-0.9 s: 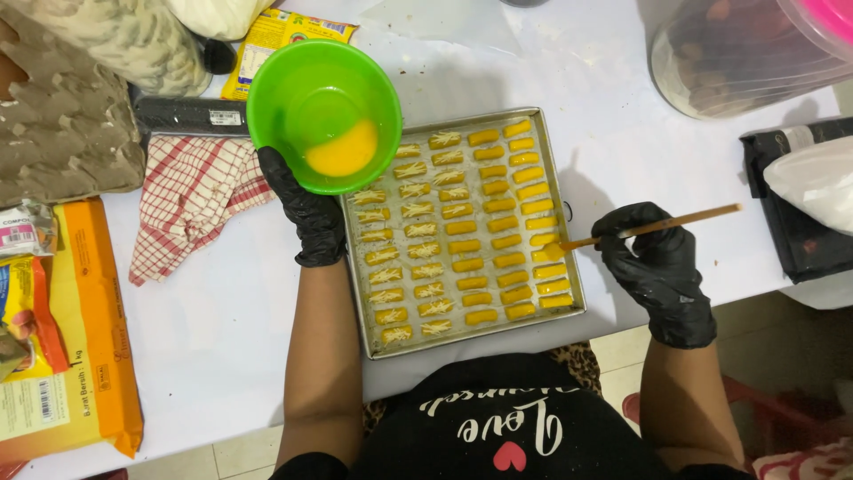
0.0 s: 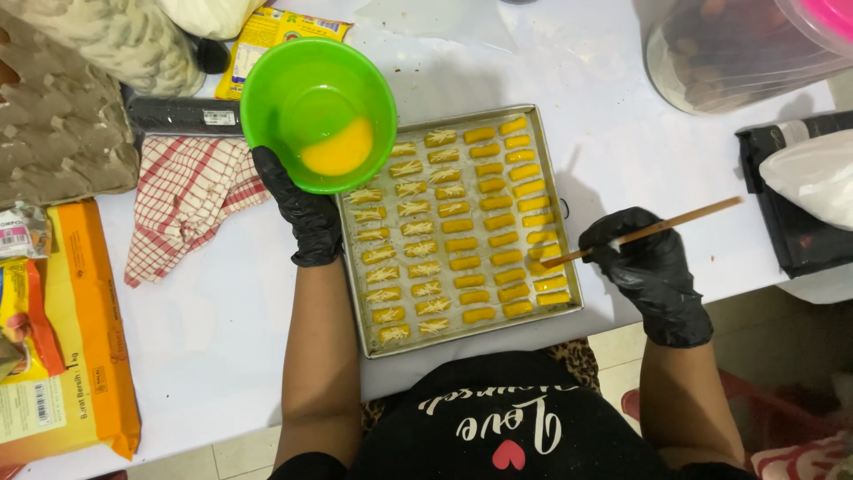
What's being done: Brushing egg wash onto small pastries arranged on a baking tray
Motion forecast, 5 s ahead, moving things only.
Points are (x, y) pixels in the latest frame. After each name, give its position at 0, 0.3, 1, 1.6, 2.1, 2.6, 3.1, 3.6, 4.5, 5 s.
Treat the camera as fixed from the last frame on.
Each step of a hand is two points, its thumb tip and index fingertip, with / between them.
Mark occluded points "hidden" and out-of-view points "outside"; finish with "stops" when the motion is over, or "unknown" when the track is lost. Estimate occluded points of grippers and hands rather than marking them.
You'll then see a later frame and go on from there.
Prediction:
wooden-handled brush: (637, 233) (648, 236) (500, 169) (392, 132) (576, 100) (634, 213) (663, 211) (663, 218) (667, 233) (645, 240)
right hand: (590, 249)/(594, 235) (603, 247)/(617, 234) (455, 175)/(455, 155) (346, 137)/(348, 116) (553, 101)/(557, 93) (622, 226)/(616, 215) (645, 227)/(640, 211) (645, 236)/(642, 224) (645, 249)/(632, 244) (628, 250)/(618, 246)

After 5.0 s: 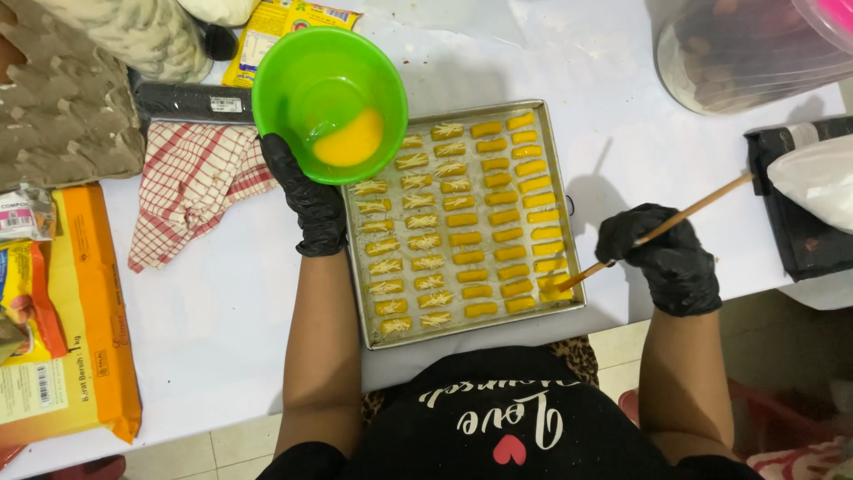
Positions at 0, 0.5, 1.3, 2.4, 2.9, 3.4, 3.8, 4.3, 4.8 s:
green plastic bowl: (329, 105) (330, 106) (335, 107) (332, 105) (330, 105) (333, 106) (367, 108) (482, 136) (592, 92)
wooden-handled brush: (649, 236) (641, 240) (584, 127) (653, 227) (662, 236) (642, 233) (617, 80) (599, 71) (710, 85)
left hand: (267, 148)/(272, 126) (266, 144)/(271, 121) (282, 144)/(272, 123) (282, 147)/(267, 127) (274, 142)/(267, 117) (281, 147)/(267, 127) (310, 158)/(292, 129) (414, 125)/(404, 102) (386, 146)/(384, 114)
right hand: (632, 246)/(622, 242) (633, 256)/(623, 253) (542, 131)/(544, 111) (636, 247)/(630, 237) (644, 264)/(634, 249) (632, 261)/(611, 249) (601, 79)/(608, 74) (543, 80)/(524, 50) (653, 73)/(639, 70)

